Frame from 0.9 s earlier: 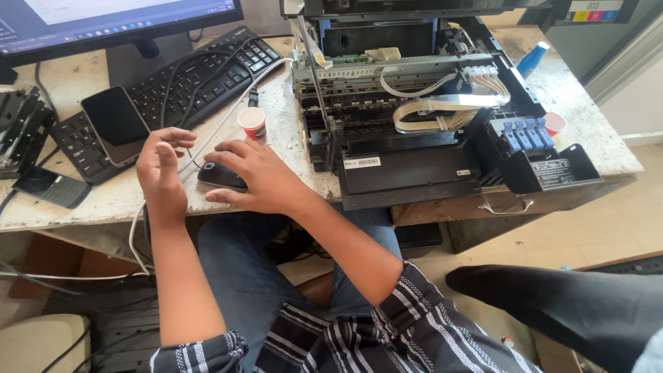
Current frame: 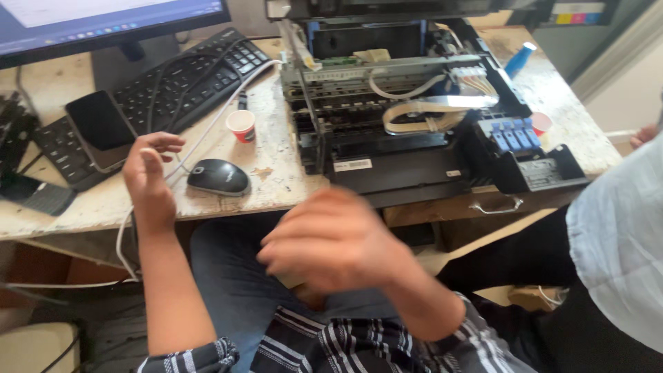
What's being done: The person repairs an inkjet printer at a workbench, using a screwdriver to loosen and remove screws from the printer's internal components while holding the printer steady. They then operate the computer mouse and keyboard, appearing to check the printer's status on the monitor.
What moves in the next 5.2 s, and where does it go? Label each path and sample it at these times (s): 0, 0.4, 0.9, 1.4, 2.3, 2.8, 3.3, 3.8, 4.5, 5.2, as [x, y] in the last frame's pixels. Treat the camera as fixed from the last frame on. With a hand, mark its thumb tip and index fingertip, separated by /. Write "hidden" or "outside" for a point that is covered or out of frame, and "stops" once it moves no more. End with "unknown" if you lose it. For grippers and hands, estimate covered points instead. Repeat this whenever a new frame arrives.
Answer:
right hand: [282, 265]/[274, 255] [350, 221]/[351, 194] [351, 212]/[361, 203] [352, 217]/[361, 207] [478, 125]/[482, 122] [498, 121]/[492, 111] [497, 120]/[489, 108] [497, 123]/[491, 110] [503, 117]/[489, 116] [501, 121]/[488, 116]

